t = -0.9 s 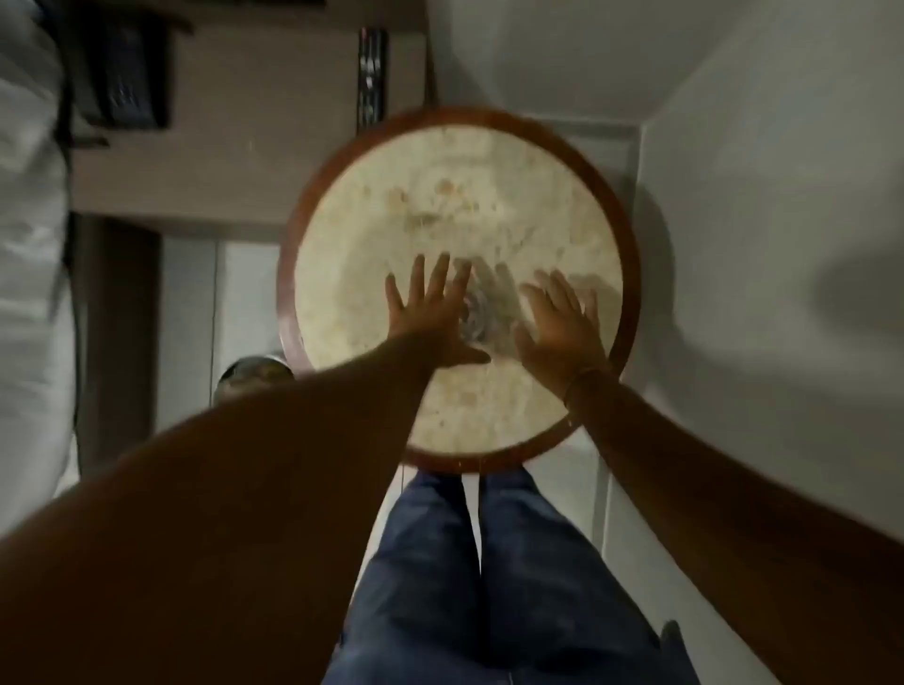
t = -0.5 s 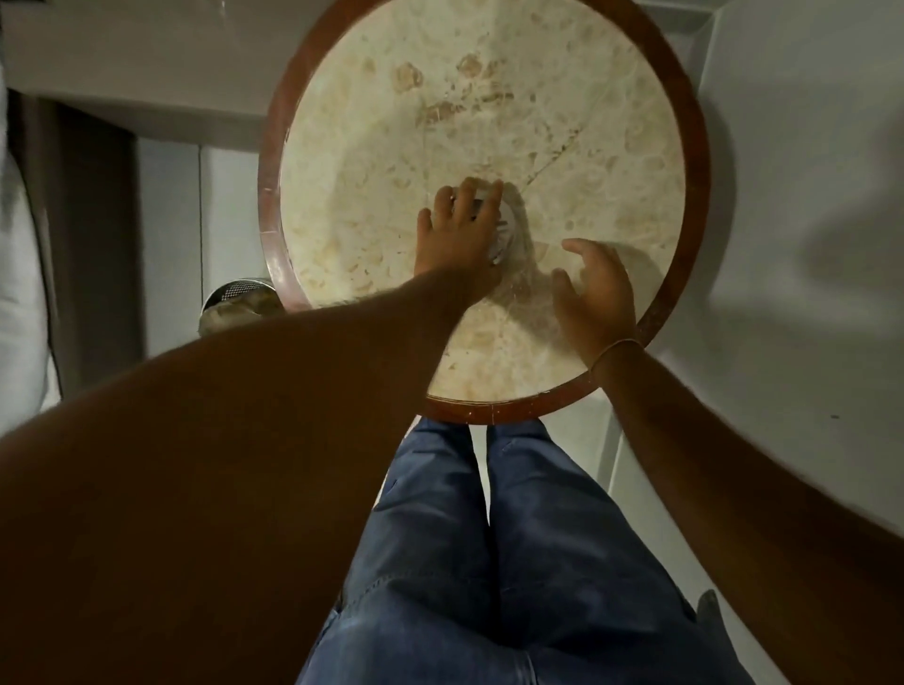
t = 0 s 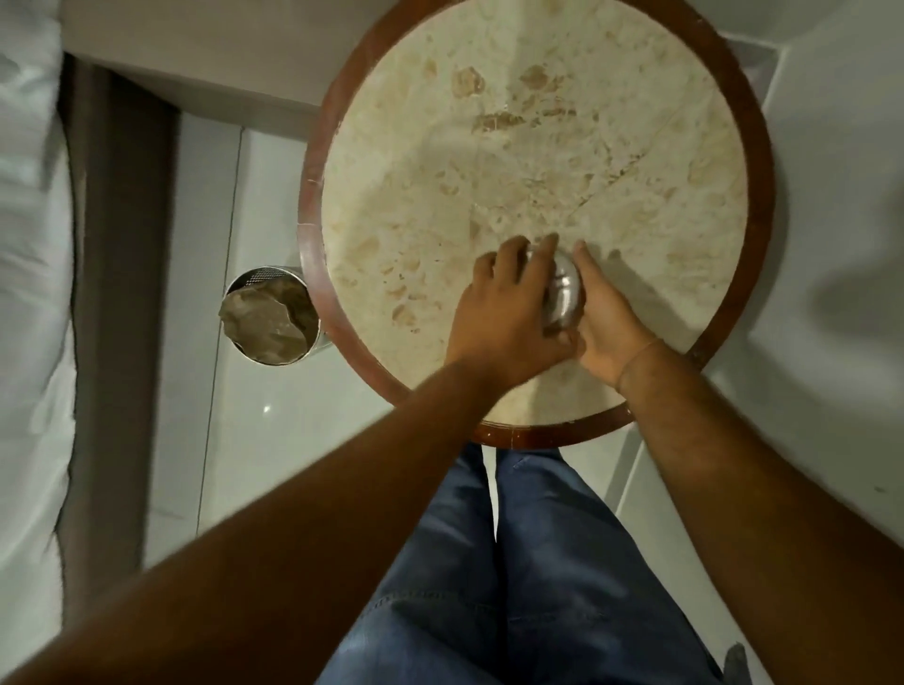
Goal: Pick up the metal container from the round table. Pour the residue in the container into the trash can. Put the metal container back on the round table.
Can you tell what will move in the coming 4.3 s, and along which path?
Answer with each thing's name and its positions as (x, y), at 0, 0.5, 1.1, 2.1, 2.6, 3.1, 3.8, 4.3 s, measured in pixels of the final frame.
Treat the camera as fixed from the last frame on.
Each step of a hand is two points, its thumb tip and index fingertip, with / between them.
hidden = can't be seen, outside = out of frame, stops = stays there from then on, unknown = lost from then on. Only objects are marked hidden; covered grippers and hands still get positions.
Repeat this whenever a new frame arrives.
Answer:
round metal container base: (561, 294) (461, 339) (193, 329) (85, 344) (164, 350) (158, 312) (388, 294) (498, 301)
ring-shaped metal lid: (551, 290) (414, 345) (202, 513) (240, 487) (238, 473) (200, 453) (316, 318) (473, 297)
left hand: (573, 338)/(540, 239) (459, 378)/(381, 291) (219, 488)/(169, 514) (246, 467)/(218, 494) (238, 454)/(217, 476) (204, 436)/(176, 460) (354, 335)/(293, 261) (517, 339)/(472, 236)
right hand: (567, 247)/(519, 263) (423, 284)/(405, 320) (149, 318)/(164, 300) (63, 370)/(60, 312) (148, 371)/(139, 323) (134, 333)/(142, 280) (376, 255)/(347, 283) (506, 247)/(461, 276)

